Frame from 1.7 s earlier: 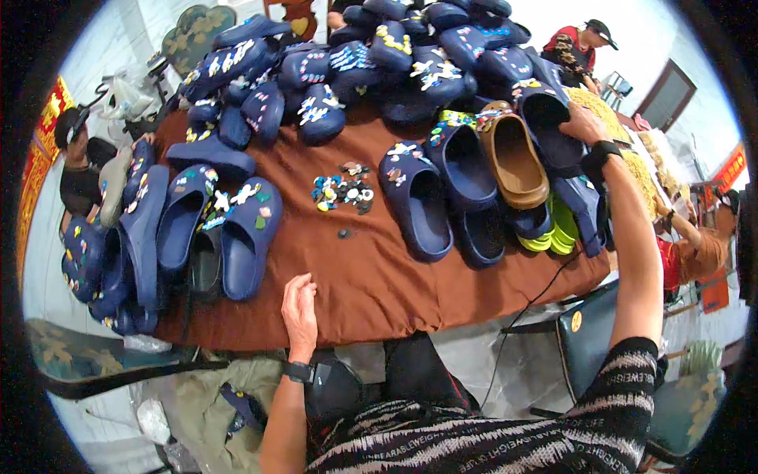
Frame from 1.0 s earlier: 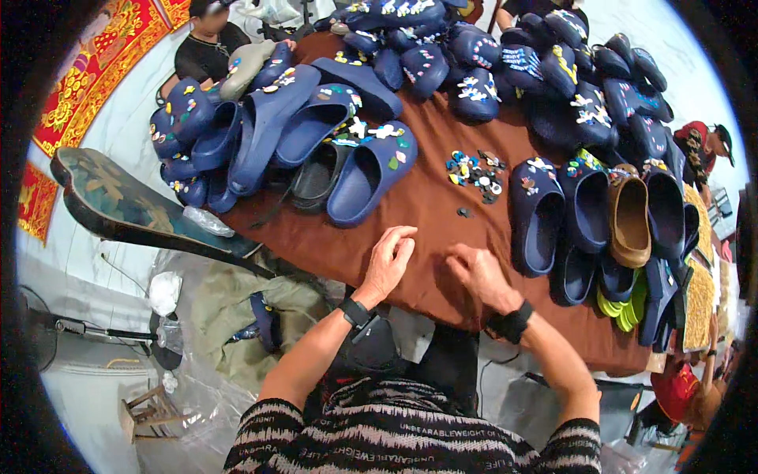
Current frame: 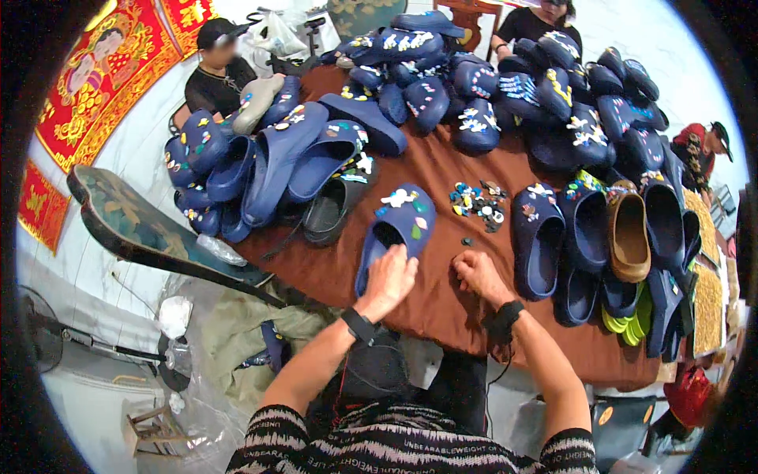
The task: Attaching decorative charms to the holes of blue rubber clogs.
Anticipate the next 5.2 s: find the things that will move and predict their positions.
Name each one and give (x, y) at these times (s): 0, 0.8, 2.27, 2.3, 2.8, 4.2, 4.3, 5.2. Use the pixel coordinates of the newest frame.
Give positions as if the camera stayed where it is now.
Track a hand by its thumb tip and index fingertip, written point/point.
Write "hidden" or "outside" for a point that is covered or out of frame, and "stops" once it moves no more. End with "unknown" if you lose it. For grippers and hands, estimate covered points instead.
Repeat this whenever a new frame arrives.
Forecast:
navy blue rubber clog: (397, 237) (422, 261) (427, 272) (427, 272) (428, 269) (434, 264) stops
white figure charm: (400, 198) (431, 213) hidden hidden hidden hidden hidden hidden
green charm: (416, 233) hidden hidden hidden hidden (457, 257) stops
pink charm: (422, 223) hidden hidden hidden hidden (462, 248) (463, 247) hidden
bright blue charm: (381, 211) (420, 230) stops
left hand: (413, 259)/(403, 256) (449, 287)/(439, 282) (410, 273)/(421, 241) stops
right hand: (458, 264)/(456, 267) (435, 211)/(437, 201) (432, 213)/(436, 208) (431, 214)/(437, 208) (435, 204)/(447, 200) (457, 201)/(458, 199) (468, 197)/(471, 200) (452, 215)/(452, 209)

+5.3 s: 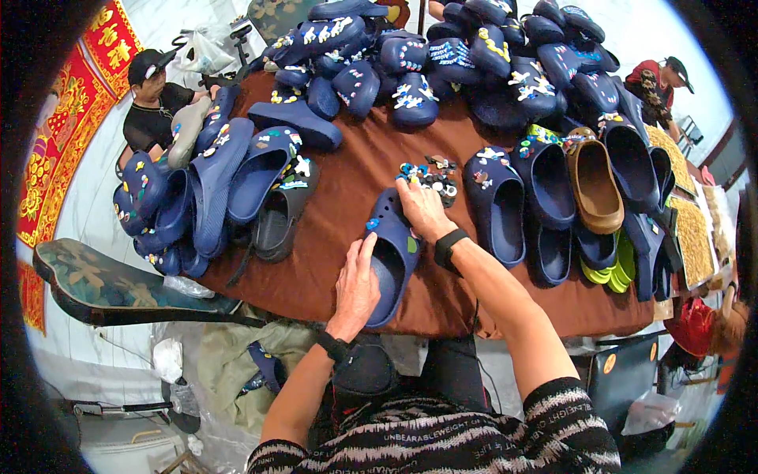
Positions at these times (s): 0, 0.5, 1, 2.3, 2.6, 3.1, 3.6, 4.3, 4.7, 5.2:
green charm: (412, 245) (411, 244) (410, 249) (411, 245) (411, 245) (409, 244) (417, 245) (426, 224) (431, 213) (430, 212)
left hand: (370, 269)/(370, 235) (368, 269)/(367, 234) (368, 273)/(367, 238) (371, 271)/(366, 234) (372, 271)/(367, 234) (371, 272)/(364, 234) (382, 280)/(374, 241) unknown
right hand: (405, 196)/(403, 190) (393, 207)/(408, 193) (397, 204)/(394, 198) (405, 210)/(414, 207) (407, 208)/(409, 203) (434, 207)/(437, 201) (419, 242)/(423, 234) (420, 254)/(421, 246) (439, 203)/(433, 200) (432, 241)/(422, 230)

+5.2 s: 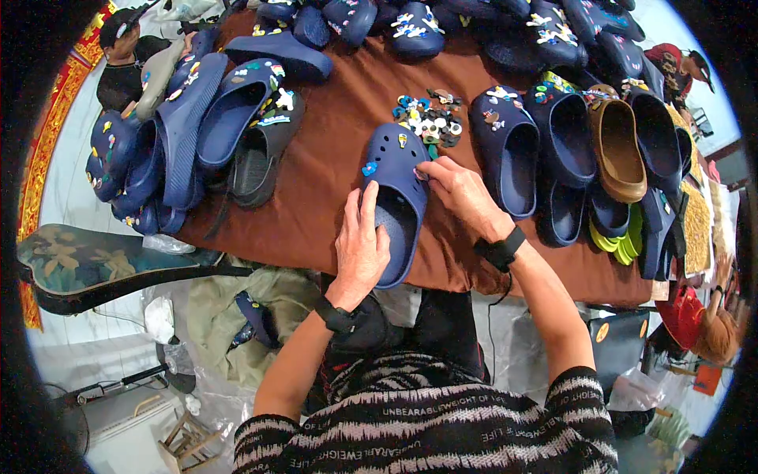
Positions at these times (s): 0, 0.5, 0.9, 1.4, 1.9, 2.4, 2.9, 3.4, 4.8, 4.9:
pink charm: (420, 173) (419, 169) (419, 172) (418, 166) (417, 169) (418, 164) (427, 156) hidden hidden hidden
right hand: (433, 183)/(422, 171) (425, 176)/(423, 169) (426, 183)/(424, 172) (423, 168)/(422, 166) (421, 175)/(423, 169) (423, 168)/(422, 164) (432, 153)/(426, 161) (445, 137)/(446, 130) (366, 168)/(379, 158) (365, 165)/(376, 157)

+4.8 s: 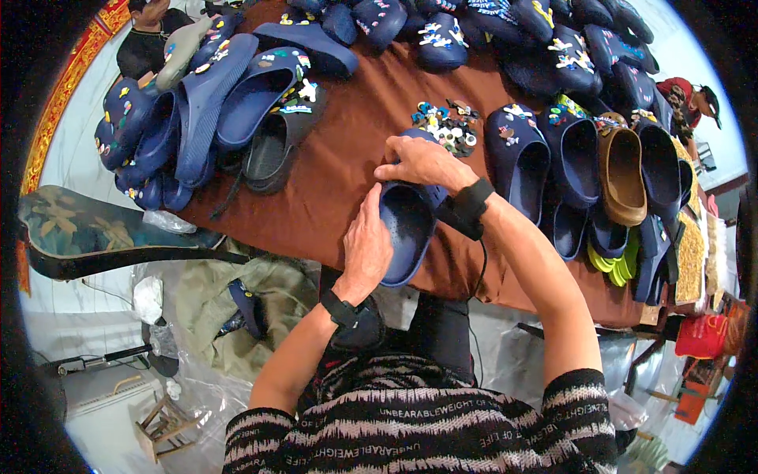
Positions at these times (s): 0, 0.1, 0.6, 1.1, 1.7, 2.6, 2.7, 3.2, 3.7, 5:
navy blue rubber clog: (410, 207) (411, 208) (412, 206) (411, 204) (411, 205) (405, 206) (404, 206) (404, 223) (408, 216) (409, 218)
left hand: (379, 220)/(374, 183) (379, 221)/(373, 183) (378, 223)/(374, 186) (377, 223)/(373, 186) (378, 222)/(375, 185) (374, 224)/(370, 186) (372, 225)/(369, 188) (370, 244)/(368, 205) (376, 238)/(371, 201) (381, 238)/(374, 202)
right hand: (381, 168)/(394, 160) (380, 164)/(391, 159) (407, 124)/(409, 130) (428, 151)/(427, 140) (427, 142)/(433, 142) (450, 194)/(446, 172) (454, 192)/(449, 174) (451, 144)/(443, 138) (433, 138)/(434, 129) (425, 166)/(419, 154)

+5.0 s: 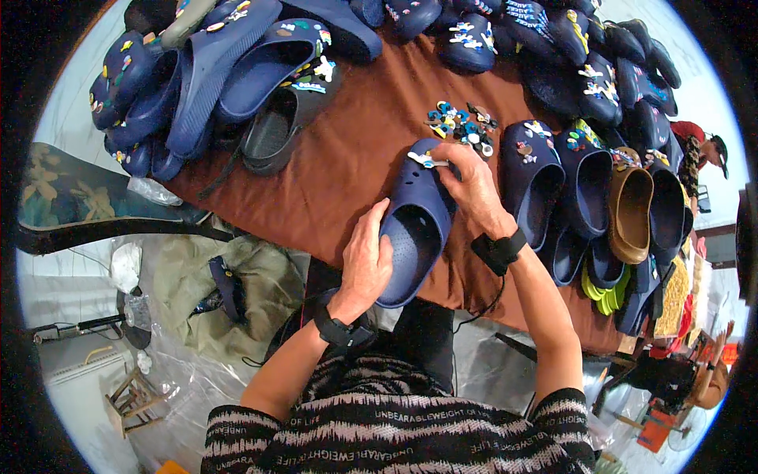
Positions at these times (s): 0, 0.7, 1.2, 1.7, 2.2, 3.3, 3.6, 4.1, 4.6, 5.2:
right hand: (440, 169)/(435, 156) (444, 184)/(430, 166) (441, 177)/(423, 169) (432, 168)/(427, 151) (418, 169)/(431, 158) (430, 168)/(431, 159) (428, 165)/(436, 163) (444, 146)/(443, 143) (421, 174)/(426, 159) (450, 153)/(453, 149)

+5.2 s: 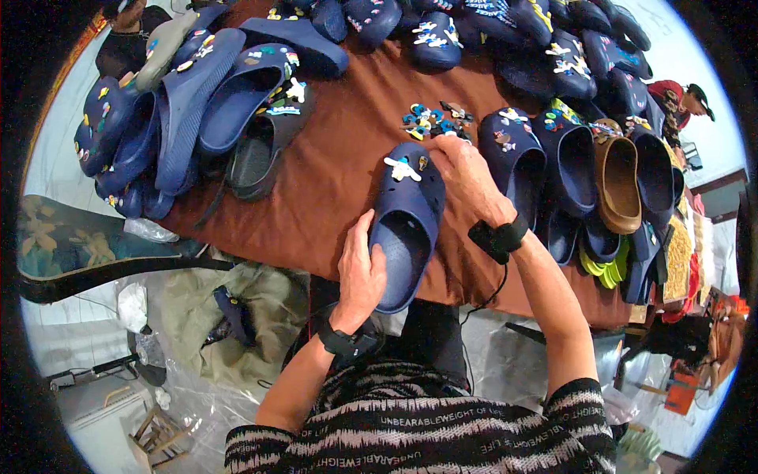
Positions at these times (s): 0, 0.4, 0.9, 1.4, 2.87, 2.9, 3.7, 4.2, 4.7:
left hand: (374, 245)/(368, 211) (374, 245)/(366, 209) (374, 247)/(365, 210) (388, 243)/(382, 199) stops
right hand: (429, 153)/(431, 149) (394, 174)/(407, 161) (459, 142)/(457, 142) (445, 130)/(448, 117) (436, 197)/(428, 189) (436, 197)/(428, 188) (456, 154)/(449, 151) (439, 144)/(439, 139) (451, 160)/(445, 159)

